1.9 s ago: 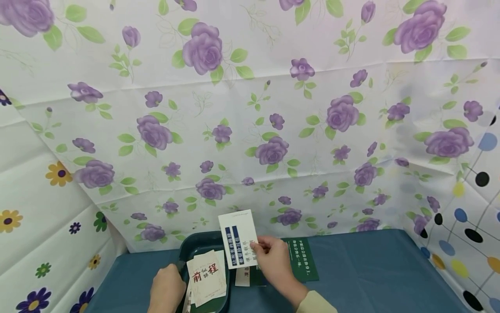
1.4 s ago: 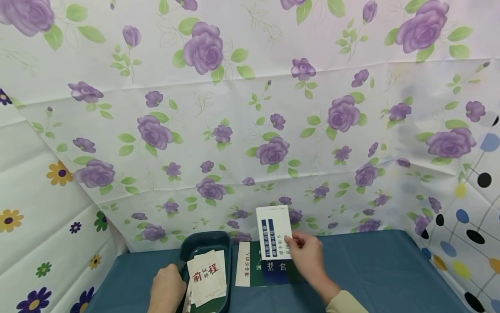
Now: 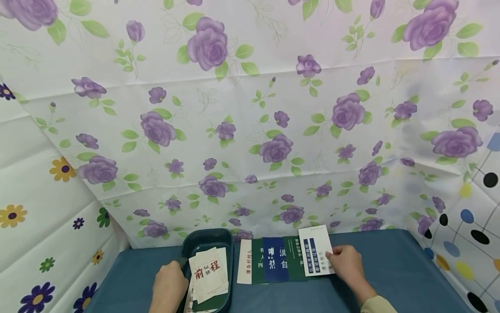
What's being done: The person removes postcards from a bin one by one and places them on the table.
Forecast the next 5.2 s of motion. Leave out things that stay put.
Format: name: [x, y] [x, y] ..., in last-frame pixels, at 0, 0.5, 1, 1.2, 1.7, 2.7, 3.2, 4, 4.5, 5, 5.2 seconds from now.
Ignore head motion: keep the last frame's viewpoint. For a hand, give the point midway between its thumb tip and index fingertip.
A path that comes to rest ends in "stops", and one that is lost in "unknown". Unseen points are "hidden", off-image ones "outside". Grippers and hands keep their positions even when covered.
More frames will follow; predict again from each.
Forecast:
right hand: [323, 251] [322, 253] [321, 255] [322, 255] [321, 255] [321, 256] [321, 253] [276, 239] [236, 245] [208, 256] [200, 260]

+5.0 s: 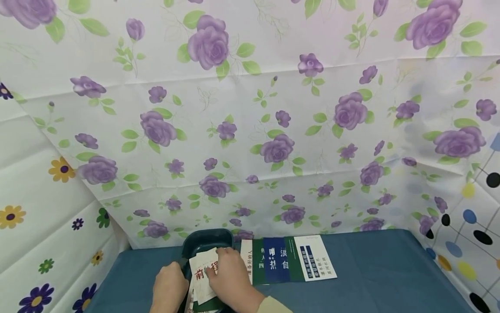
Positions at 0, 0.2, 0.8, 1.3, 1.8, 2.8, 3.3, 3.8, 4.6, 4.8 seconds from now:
cream postcard with red characters: [205, 274] [205, 274] [205, 271] [204, 270] [204, 271] [203, 275] [201, 271] [211, 262] [240, 246] [247, 244]
right hand: [209, 257] [201, 261] [206, 275] [205, 280] [207, 279] [209, 272] [208, 267] [219, 258] [246, 245] [253, 242]

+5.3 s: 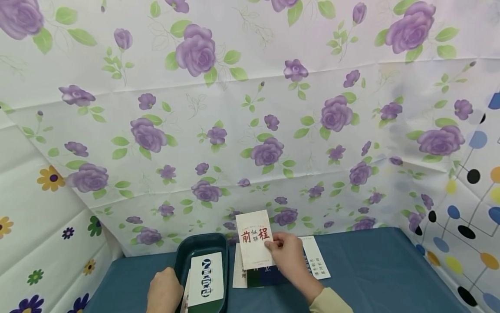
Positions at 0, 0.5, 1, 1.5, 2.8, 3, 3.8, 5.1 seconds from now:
cream postcard with red characters: [255, 239] [273, 234] [299, 229] [319, 238] [316, 255] stops
right hand: [263, 239] [280, 233] [305, 229] [324, 237] [321, 256] stops

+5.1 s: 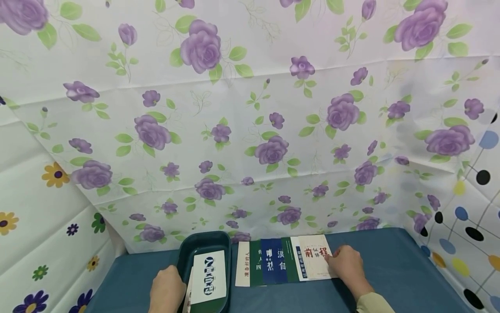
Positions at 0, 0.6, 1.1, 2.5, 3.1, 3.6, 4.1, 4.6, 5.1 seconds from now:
white postcard with blue circled characters: [209, 276] [209, 276] [209, 276] [209, 276] [202, 270] stops
right hand: [325, 256] [316, 242] [281, 238] [203, 271] [202, 280] [206, 279] [206, 278] [203, 276] [202, 279]

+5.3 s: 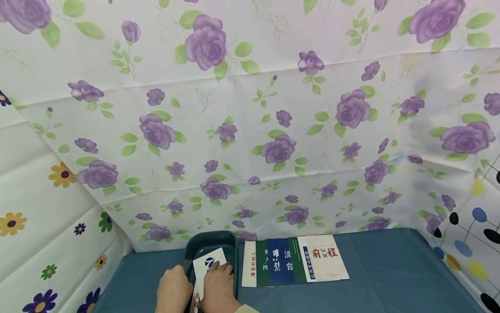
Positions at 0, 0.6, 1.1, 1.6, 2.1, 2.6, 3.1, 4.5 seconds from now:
white postcard with blue circled characters: [205, 271] [204, 272] [205, 278] [208, 276] [208, 270] [218, 261] [241, 249] [315, 234]
right hand: [207, 278] [214, 263] [212, 272] [214, 267] [216, 263] [226, 253] [248, 245] [323, 231]

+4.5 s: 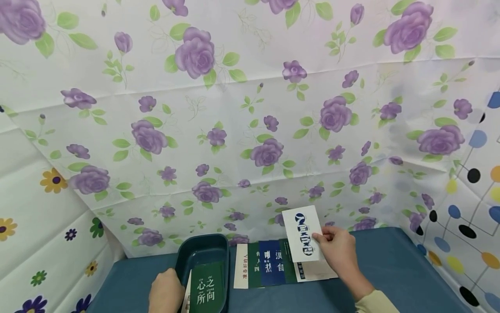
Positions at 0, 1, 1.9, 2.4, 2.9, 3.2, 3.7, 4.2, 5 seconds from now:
white postcard with blue circled characters: [304, 234] [327, 250] [326, 255] [326, 256] [325, 256] [324, 256] [326, 256] [325, 257] [322, 264]
right hand: [311, 231] [333, 248] [331, 254] [331, 255] [331, 255] [331, 254] [332, 254] [332, 254] [312, 237]

